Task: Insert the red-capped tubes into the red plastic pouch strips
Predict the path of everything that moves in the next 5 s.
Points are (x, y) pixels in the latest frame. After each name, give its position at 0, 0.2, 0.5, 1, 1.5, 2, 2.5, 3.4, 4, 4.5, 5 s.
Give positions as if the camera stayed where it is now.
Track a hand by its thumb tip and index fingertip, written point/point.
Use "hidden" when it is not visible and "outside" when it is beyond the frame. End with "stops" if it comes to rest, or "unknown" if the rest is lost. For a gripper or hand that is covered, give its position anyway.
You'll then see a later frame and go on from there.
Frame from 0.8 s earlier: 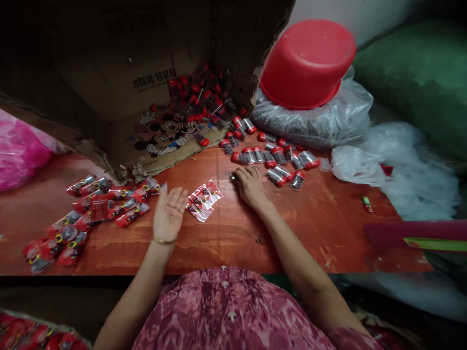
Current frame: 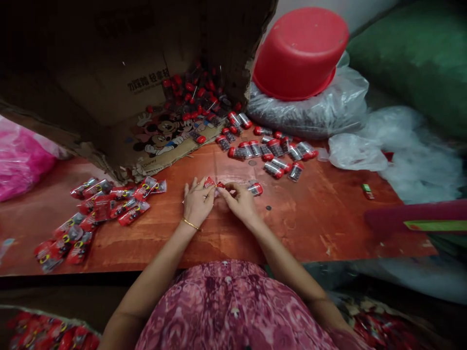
red-capped clear tube: (255, 190) (255, 190) (255, 190) (255, 190) (256, 190) (250, 206) (243, 207) (241, 204) (231, 198) stops
red printed plastic pouch: (215, 186) (217, 180) (228, 177) (221, 183) (223, 190) (223, 188) (225, 192) (229, 195) (225, 188) stops
left hand: (212, 190)/(215, 186) (215, 187)/(211, 176) (215, 188)/(214, 191) (222, 186)/(221, 194) (225, 185)/(223, 193) (224, 185)/(224, 193) (226, 189)/(224, 197) (228, 191)/(229, 200) (229, 192)/(230, 201) (233, 198)/(229, 202) (229, 199)/(232, 200)
right hand: (219, 188)/(221, 190) (224, 181)/(225, 193) (231, 179)/(228, 188) (227, 186)/(228, 198) (249, 194)/(256, 185) (261, 206)/(251, 202) (254, 209)/(244, 205) (252, 206)/(244, 203) (239, 200)/(232, 201) (237, 200)/(231, 203) (237, 200)/(230, 199)

